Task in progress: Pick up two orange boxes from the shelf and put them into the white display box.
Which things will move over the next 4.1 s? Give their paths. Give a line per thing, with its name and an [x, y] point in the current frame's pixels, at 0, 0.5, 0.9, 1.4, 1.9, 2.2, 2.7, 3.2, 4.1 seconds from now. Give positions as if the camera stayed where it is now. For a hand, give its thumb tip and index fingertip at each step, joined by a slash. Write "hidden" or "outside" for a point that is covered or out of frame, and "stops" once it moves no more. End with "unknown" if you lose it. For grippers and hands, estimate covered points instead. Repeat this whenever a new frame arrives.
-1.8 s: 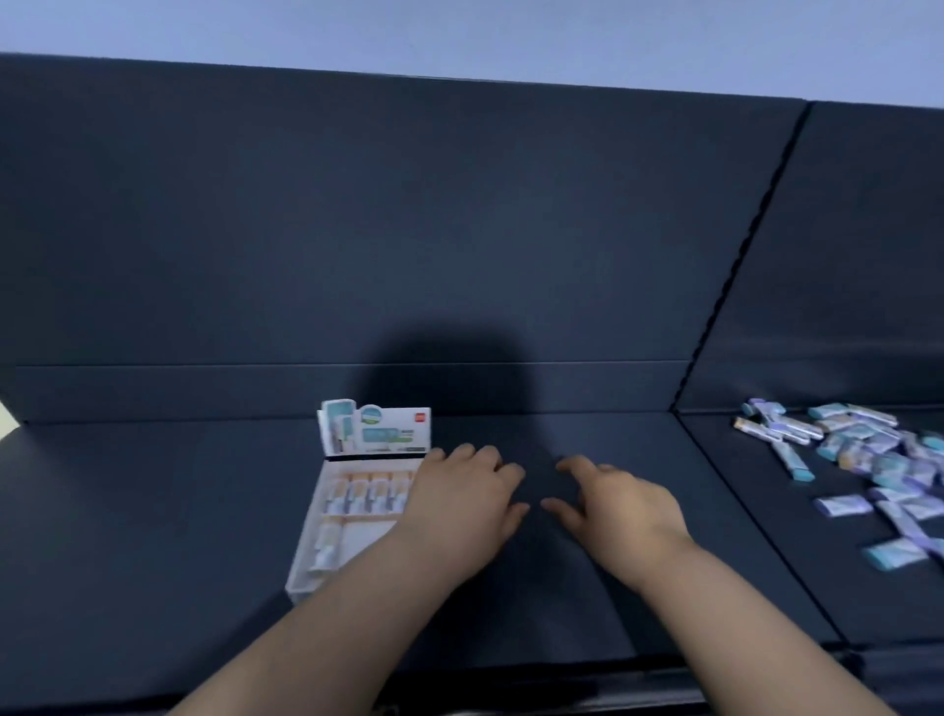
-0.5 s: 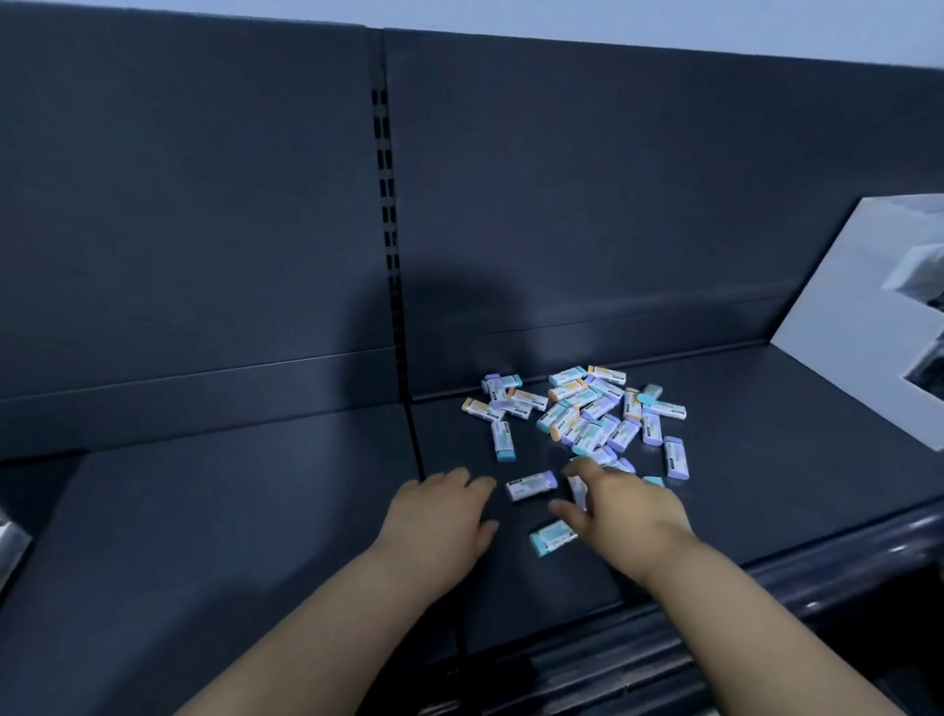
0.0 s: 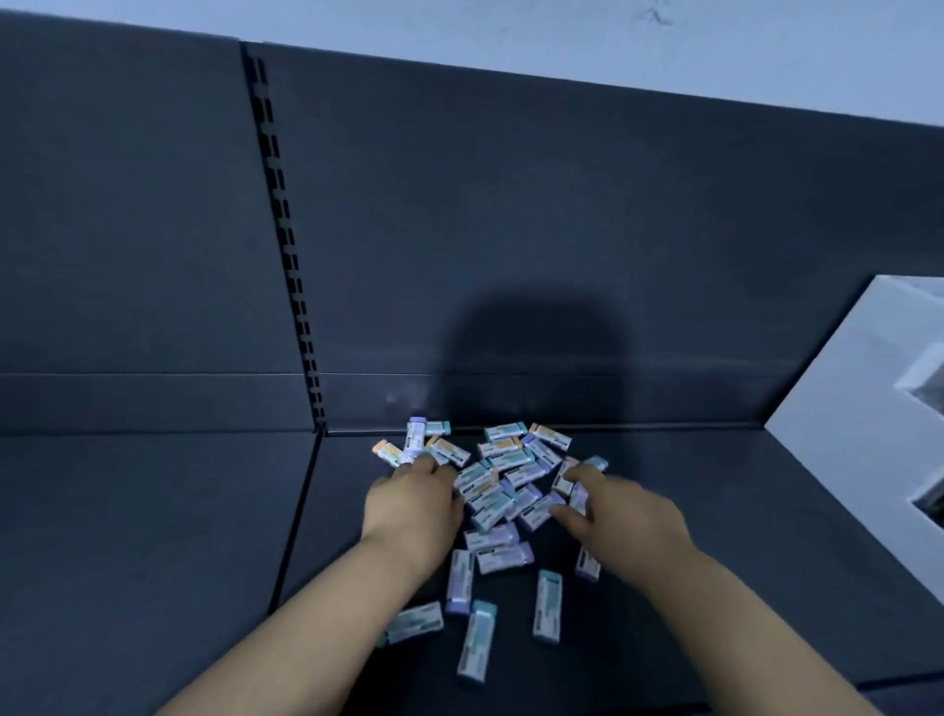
small orange and white box: [481, 487] [487, 507] [493, 524] [490, 535] [426, 507] [361, 514] [326, 514] [320, 500] [263, 598]
small orange and white box: [389, 453] [389, 453] [389, 453] [389, 453] [389, 453] [389, 453] [391, 455] [354, 457] [297, 589]
left hand: [458, 479]/[451, 463] [467, 495]/[464, 481] [511, 558]/[496, 542] [498, 568]/[504, 479] [448, 530]/[434, 453] [388, 532]/[364, 462] [346, 532]/[329, 462] [340, 517]/[326, 449] [284, 625]/[294, 528]
right hand: [550, 490]/[561, 454] [521, 487]/[523, 458] [489, 533]/[486, 503] [531, 520]/[517, 471] [477, 486]/[466, 453] [426, 458]/[403, 432] [415, 455]/[371, 437] [354, 482]/[340, 428] [290, 623]/[298, 536]

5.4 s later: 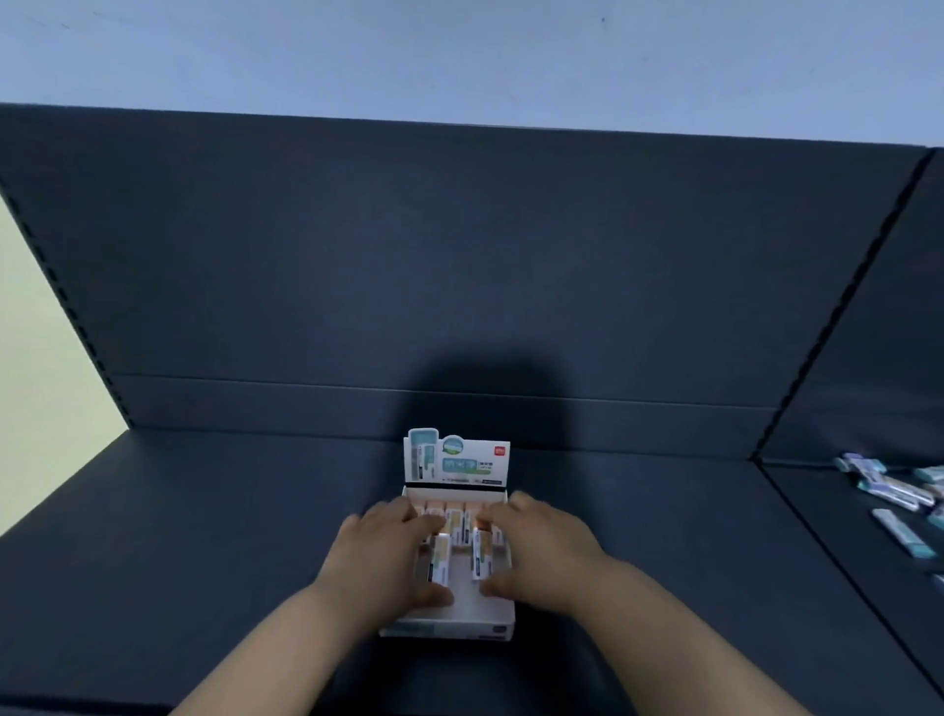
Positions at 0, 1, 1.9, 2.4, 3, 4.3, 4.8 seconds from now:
small orange and white box: [441, 558] [418, 573] [444, 576] [460, 577] hidden hidden hidden
small orange and white box: [481, 554] [442, 575] [465, 577] [480, 579] hidden hidden hidden
left hand: [458, 580]/[452, 496] [436, 592]/[436, 531] [516, 522]/[517, 483] [710, 545]/[696, 503] [923, 612]/[884, 558] outside outside
right hand: [474, 577]/[469, 503] [437, 602]/[442, 543] [513, 530]/[521, 481] [705, 549]/[696, 503] [928, 621]/[903, 568] outside outside

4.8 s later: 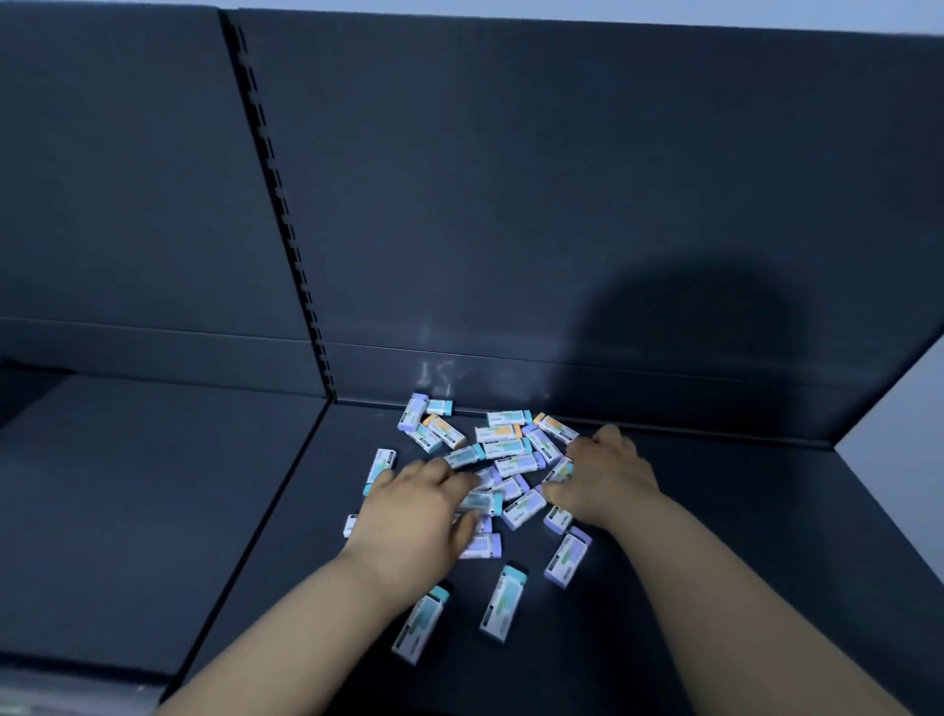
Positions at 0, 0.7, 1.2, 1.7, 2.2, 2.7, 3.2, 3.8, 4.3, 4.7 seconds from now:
small orange and white box: [558, 472] [562, 459] [473, 489] [478, 517] [482, 539] [474, 539] stops
small orange and white box: [499, 433] [499, 433] [499, 433] [499, 433] [499, 433] [494, 431] [489, 430] [517, 522] [519, 538] [518, 534]
left hand: [472, 524]/[471, 496] [470, 495]/[476, 455] [477, 508]/[473, 424] [491, 539]/[477, 471] [498, 570]/[495, 477] [477, 574]/[488, 490] [491, 574]/[491, 486] [479, 581]/[480, 494] [484, 576]/[472, 495] [488, 570]/[473, 490]
right hand: [539, 482]/[569, 452] [541, 475]/[576, 437] [473, 519]/[459, 455] [490, 524]/[470, 493] [521, 474]/[502, 442] [470, 427]/[519, 407] [473, 446]/[497, 420] [511, 550]/[503, 489] [504, 562]/[502, 491] [504, 557]/[498, 474]

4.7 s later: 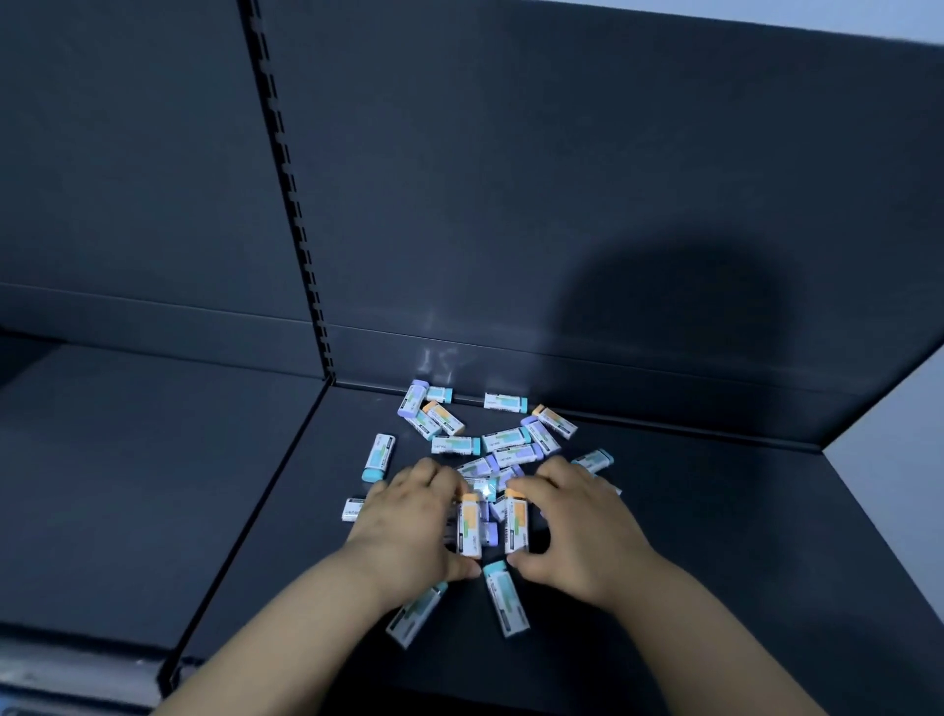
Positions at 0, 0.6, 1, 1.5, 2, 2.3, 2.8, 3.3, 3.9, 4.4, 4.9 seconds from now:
small orange and white box: [469, 526] [277, 502] [96, 502] [30, 456] outside outside outside outside outside stops
small orange and white box: [516, 524] [287, 510] [93, 504] outside outside outside outside outside outside outside hidden
left hand: [485, 557]/[473, 479] [290, 530]/[297, 453] [104, 532]/[123, 449] [17, 523]/[36, 436] outside outside outside outside outside outside outside
right hand: [501, 546]/[498, 465] [272, 534]/[297, 447] [75, 532]/[127, 443] outside/[13, 406] outside outside outside outside outside outside outside

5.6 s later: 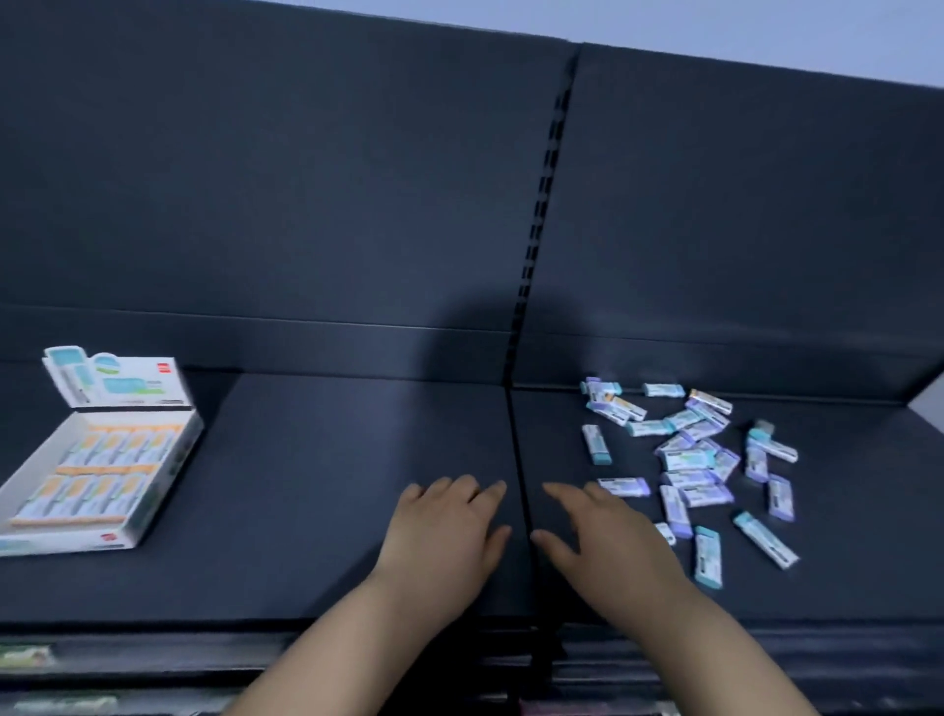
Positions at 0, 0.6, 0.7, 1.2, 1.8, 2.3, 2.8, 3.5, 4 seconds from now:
small orange and white box: [624, 406] [624, 406] [624, 406] [624, 406] [641, 414] [656, 398] [688, 458] [661, 487] [531, 467]
small orange and white box: [710, 402] [710, 402] [710, 402] [710, 402] [710, 402] [710, 386] [733, 458] [716, 480] [587, 461]
left hand: [515, 509]/[511, 450] [603, 484]/[607, 440] [619, 468]/[620, 429] [635, 400]/[648, 381] [632, 401]/[638, 392] [657, 387]/[650, 372] [691, 466]/[673, 450] [659, 479]/[651, 453] [529, 519]/[534, 472]
right hand: [526, 515]/[536, 457] [642, 483]/[654, 441] [664, 469]/[672, 429] [746, 422]/[740, 391] [727, 401]/[717, 388] [712, 385]/[710, 387] [728, 460]/[720, 456] [711, 481]/[692, 457] [581, 468]/[570, 445]

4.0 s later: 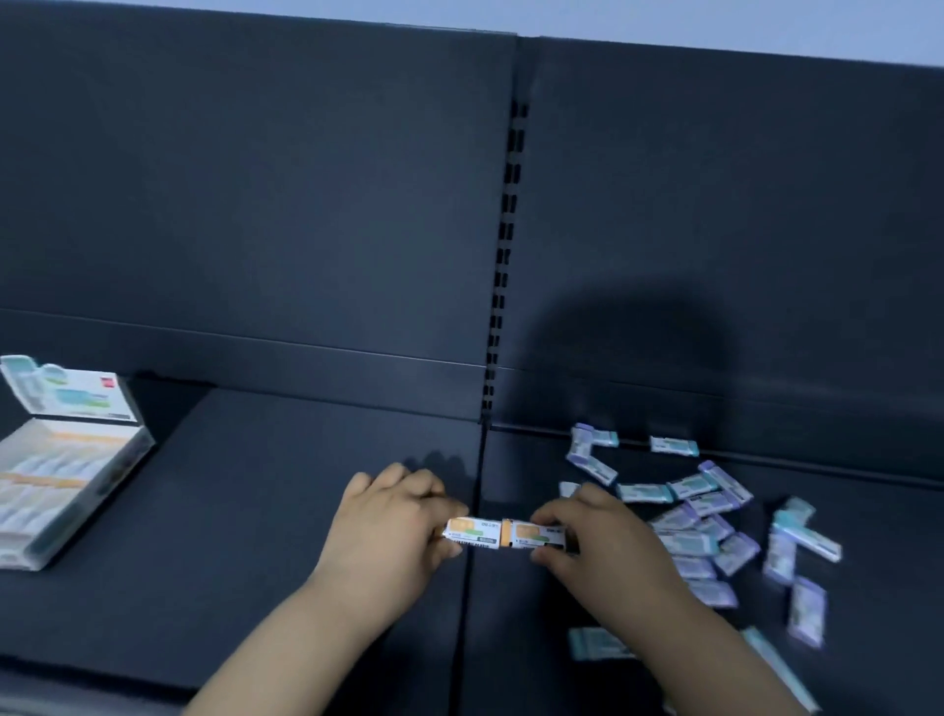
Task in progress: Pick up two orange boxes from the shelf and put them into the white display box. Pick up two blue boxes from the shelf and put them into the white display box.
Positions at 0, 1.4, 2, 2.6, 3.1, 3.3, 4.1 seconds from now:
small orange and white box: [472, 531] outside outside outside outside outside outside
small orange and white box: [534, 534] [26, 482] [16, 522] outside [2, 542] [1, 542] outside
left hand: [458, 596]/[469, 540] outside outside/[21, 466] outside outside/[0, 507] outside/[7, 504] outside/[1, 435]
right hand: [525, 542]/[520, 510] [17, 486]/[35, 457] [24, 520]/[48, 498] [31, 526]/[31, 530] [41, 524]/[24, 525] [34, 527]/[23, 530] [10, 514]/[29, 490]

